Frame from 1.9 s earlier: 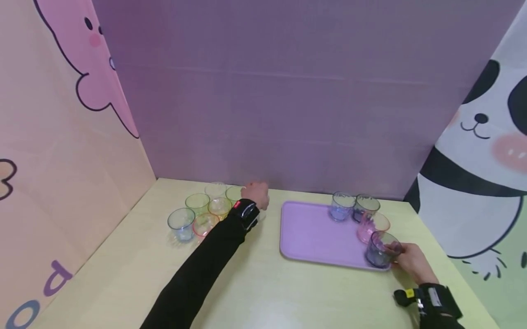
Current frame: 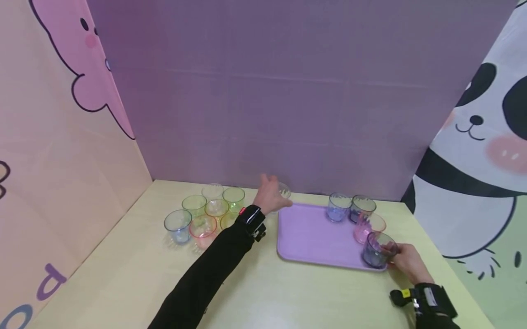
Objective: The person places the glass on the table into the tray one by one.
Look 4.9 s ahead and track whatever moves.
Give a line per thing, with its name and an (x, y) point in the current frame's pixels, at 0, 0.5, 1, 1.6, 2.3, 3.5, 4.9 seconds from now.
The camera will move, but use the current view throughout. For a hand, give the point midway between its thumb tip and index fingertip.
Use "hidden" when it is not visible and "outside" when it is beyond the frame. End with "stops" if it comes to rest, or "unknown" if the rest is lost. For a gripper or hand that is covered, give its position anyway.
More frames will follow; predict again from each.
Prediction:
clear glass: (280, 196) (299, 204) (318, 214) (332, 220) (341, 224) stops
left hand: (285, 190) (302, 198) (322, 210) (339, 218) (344, 224) (344, 223) (339, 225)

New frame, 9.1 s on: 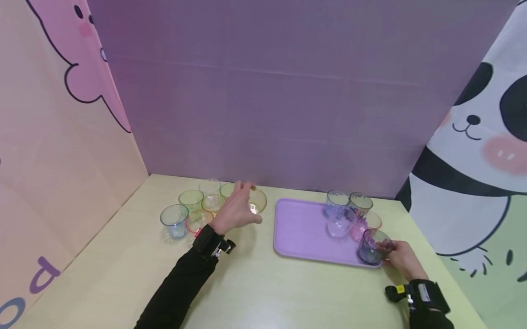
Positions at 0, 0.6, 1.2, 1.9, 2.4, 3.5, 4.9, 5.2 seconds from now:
yellow glass: (254, 205) (272, 205) (308, 221) (333, 235) (340, 239) (348, 243) stops
left hand: (258, 204) (278, 204) (314, 220) (337, 236) (343, 242) (350, 242) (330, 237) (313, 225)

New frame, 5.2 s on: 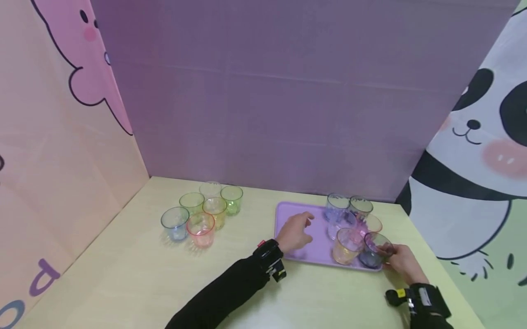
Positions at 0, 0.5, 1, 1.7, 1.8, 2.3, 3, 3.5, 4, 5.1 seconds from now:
green glass: (231, 200) (231, 200) (231, 200) hidden hidden hidden (247, 199) (263, 194) (285, 195) (311, 203)
left hand: (313, 228) (288, 205) (262, 196) (241, 187) (241, 187) (241, 189) (250, 192) (266, 191) (288, 192) (311, 201)

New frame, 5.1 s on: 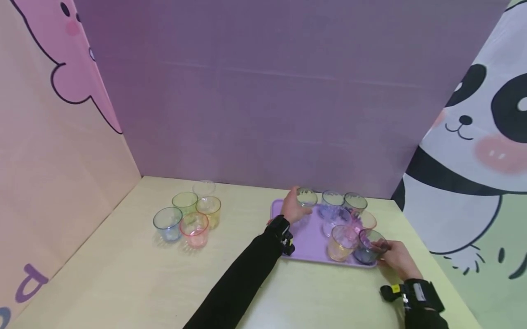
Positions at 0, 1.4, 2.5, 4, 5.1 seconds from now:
left hand: (306, 199) (308, 199) (297, 201) (244, 201) (220, 203)

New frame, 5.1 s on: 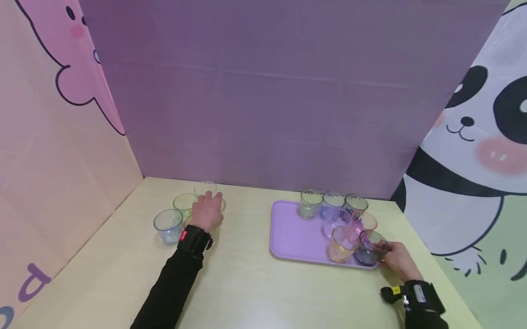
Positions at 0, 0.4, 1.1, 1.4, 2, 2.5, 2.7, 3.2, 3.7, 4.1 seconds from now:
yellow glass: (214, 209) (220, 210) (239, 214) (254, 213) (282, 214) (296, 214) (301, 216) (309, 218) stops
left hand: (221, 204) (223, 203) (244, 210) (259, 209) (285, 210) (300, 213) (305, 215) (313, 217) stops

